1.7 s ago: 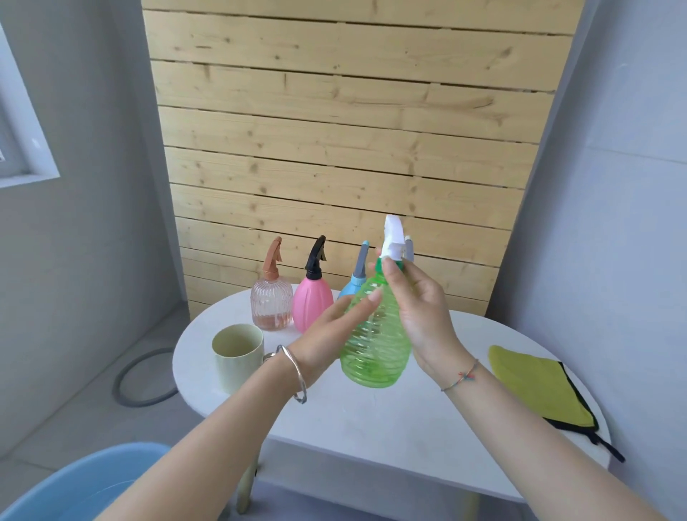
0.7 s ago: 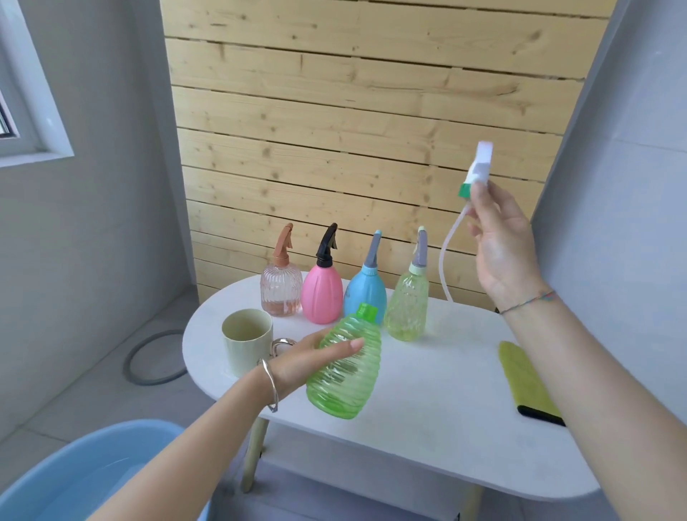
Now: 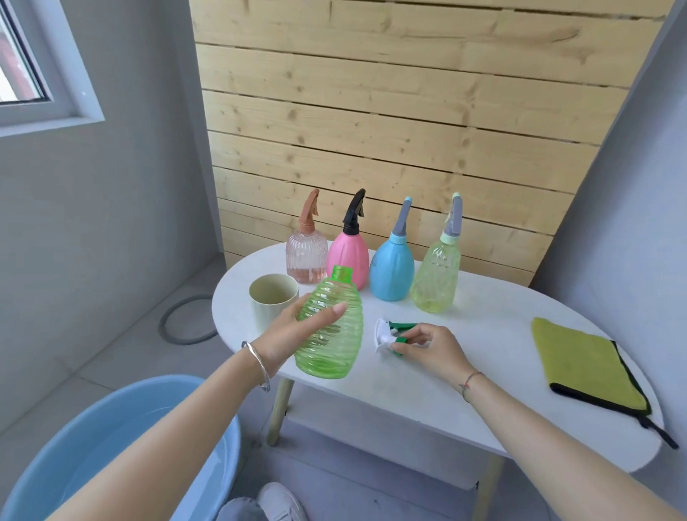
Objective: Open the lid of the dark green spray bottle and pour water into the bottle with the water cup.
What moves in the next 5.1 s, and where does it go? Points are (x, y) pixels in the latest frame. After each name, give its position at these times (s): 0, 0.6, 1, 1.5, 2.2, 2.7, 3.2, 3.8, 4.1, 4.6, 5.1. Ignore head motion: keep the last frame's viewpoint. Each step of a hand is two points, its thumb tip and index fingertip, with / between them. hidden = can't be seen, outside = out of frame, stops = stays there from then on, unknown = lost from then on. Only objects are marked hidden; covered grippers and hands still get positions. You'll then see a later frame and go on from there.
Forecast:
green ribbed bottle: (331, 328) (279, 327) (153, 373) (33, 452) (68, 482) (65, 491) (79, 489) (107, 482) (110, 484) (104, 485) (111, 485)
cream mug with metallic ring handle: (274, 301) (274, 301) (197, 319) (65, 420) (120, 440) (110, 448) (70, 439) (68, 435) (78, 432) (66, 432) (56, 432)
left hand: (344, 309)/(346, 298) (293, 316)/(296, 300) (163, 359)/(167, 341) (43, 437)/(49, 425) (79, 474)/(73, 464) (77, 482)/(75, 475) (97, 487)/(83, 472) (131, 486)/(113, 461) (133, 491)/(114, 464) (124, 490)/(111, 465) (133, 490)/(114, 466)
right hand: (389, 346)/(399, 344) (327, 310)/(325, 315) (281, 304)/(270, 318) (162, 372)/(171, 386) (164, 433)/(177, 427) (168, 432)/(179, 429) (148, 419)/(178, 412) (143, 406)/(186, 403) (162, 404)/(181, 404) (146, 408)/(175, 402) (144, 406)/(165, 401)

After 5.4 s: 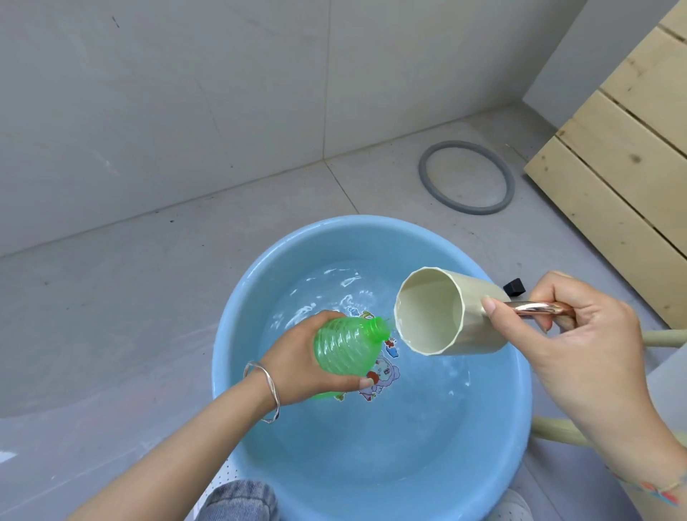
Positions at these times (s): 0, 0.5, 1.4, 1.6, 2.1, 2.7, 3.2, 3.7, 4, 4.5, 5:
green ribbed bottle: (347, 348) (351, 351) (353, 351) (354, 352) (350, 351) (335, 346) (324, 344) (327, 346) (336, 350) (351, 355) (354, 354)
cream mug with metallic ring handle: (450, 312) (453, 310) (449, 297) (446, 295) (439, 288) (426, 322) (411, 353) (429, 346) (440, 329) (446, 314) (444, 311)
left hand: (374, 384)/(356, 323) (377, 387)/(360, 327) (377, 385)/(360, 324) (378, 385)/(360, 326) (375, 385)/(355, 323) (365, 371)/(340, 315) (359, 362)/(329, 313) (361, 367)/(332, 316) (367, 375)/(342, 320) (380, 387)/(357, 327) (385, 389)/(362, 324)
right hand: (486, 305)/(540, 328) (479, 304)/(534, 332) (467, 300)/(512, 325) (464, 299)/(509, 328) (449, 300)/(487, 336) (443, 305)/(484, 327) (414, 338)/(445, 352) (446, 330)/(483, 349) (474, 313)/(505, 339) (485, 303)/(539, 337) (477, 305)/(532, 337)

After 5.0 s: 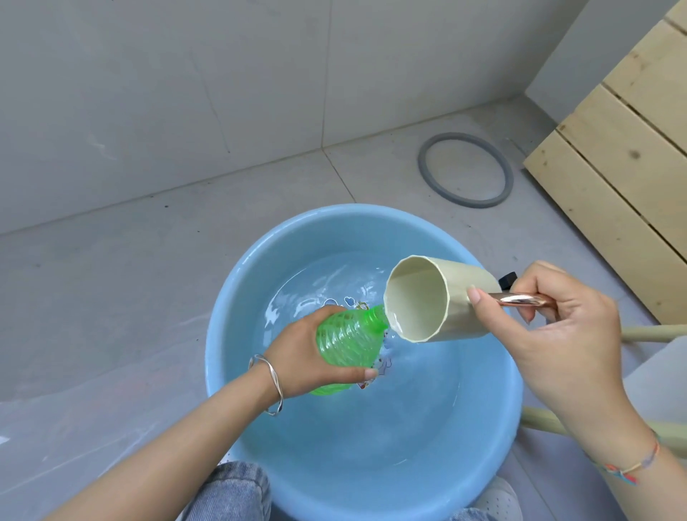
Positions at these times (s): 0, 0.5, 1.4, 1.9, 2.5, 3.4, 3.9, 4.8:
green ribbed bottle: (348, 342) (347, 341) (349, 341) (349, 340) (343, 339) (332, 341) (332, 342) (343, 343)
cream mug with metallic ring handle: (439, 299) (444, 293) (443, 282) (437, 277) (430, 282) (413, 354) (425, 326) (432, 302)
left hand: (377, 376)/(357, 313) (374, 375)/(354, 312) (379, 375)/(355, 313) (378, 372)/(353, 311) (376, 371)/(350, 310) (367, 367)/(339, 314) (363, 367)/(338, 313) (370, 374)/(345, 312)
right hand: (472, 293)/(525, 325) (473, 287)/(517, 320) (460, 285)/(502, 318) (444, 289)/(482, 323) (463, 281)/(503, 315) (416, 346)/(447, 355) (461, 314)/(495, 342) (469, 296)/(515, 325)

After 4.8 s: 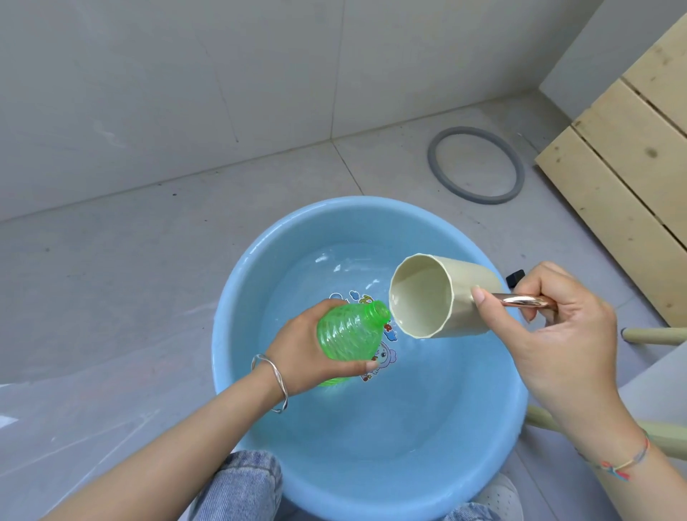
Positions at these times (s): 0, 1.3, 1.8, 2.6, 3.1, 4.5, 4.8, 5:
cream mug with metallic ring handle: (442, 297) (449, 281) (438, 281) (431, 323) (423, 336) (442, 300) stops
right hand: (480, 291)/(527, 322) (469, 285)/(506, 318) (443, 292)/(481, 325) (443, 310)/(478, 326) (423, 331)/(451, 333) (482, 292)/(525, 320) (472, 293)/(523, 321) (468, 293)/(517, 319)

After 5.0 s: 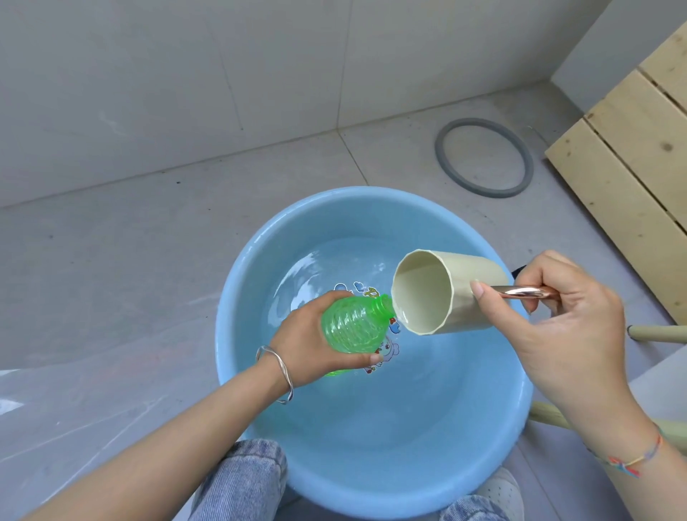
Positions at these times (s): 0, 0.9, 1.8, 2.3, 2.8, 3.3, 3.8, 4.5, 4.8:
green ribbed bottle: (353, 327) (355, 328) (343, 323) (342, 322) (343, 318) (427, 232) hidden hidden hidden
cream mug with metallic ring handle: (447, 291) (448, 286) (464, 290) (475, 292) (477, 278) outside hidden hidden hidden
left hand: (379, 359)/(356, 296) (383, 362)/(360, 299) (380, 348)/(353, 297) (356, 347)/(338, 284) (381, 345)/(347, 287) (507, 270)/(433, 187) unknown
right hand: (477, 286)/(527, 313) (472, 282)/(517, 311) (472, 293)/(496, 318) (518, 279)/(542, 313) (537, 286)/(558, 329) unknown

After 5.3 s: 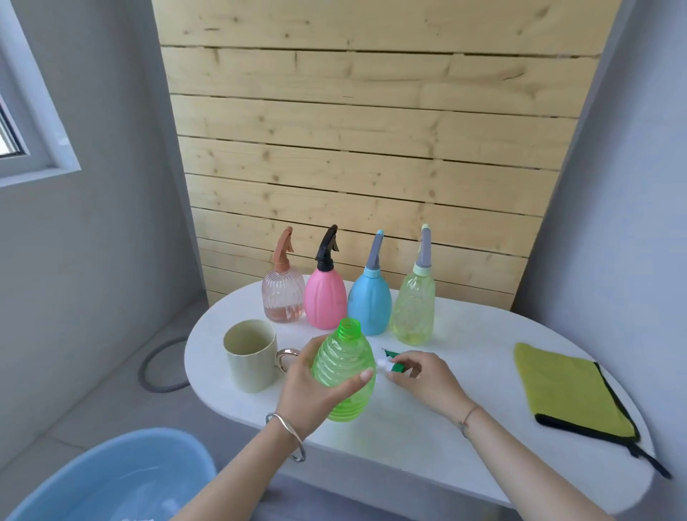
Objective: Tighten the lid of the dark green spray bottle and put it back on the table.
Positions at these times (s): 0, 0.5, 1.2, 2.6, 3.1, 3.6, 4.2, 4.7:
green ribbed bottle: (345, 373) (390, 386) (389, 388) (386, 396) stops
white and green spray head: (391, 363) (482, 236) (418, 266) (404, 324) (408, 327) stops
left hand: (371, 376)/(348, 342) (417, 400)/(387, 362) (417, 402)/(384, 361) (413, 305)/(420, 291) (406, 309)/(416, 298) (405, 311)/(416, 308) (403, 311)/(414, 314) (400, 310)/(411, 312)
right hand: (385, 373)/(387, 366) (484, 256)/(474, 247) (410, 288)/(412, 272) (377, 351)/(394, 345) (384, 353)/(388, 337) (384, 352)/(386, 340) (379, 357)/(382, 335) (385, 356)/(380, 335)

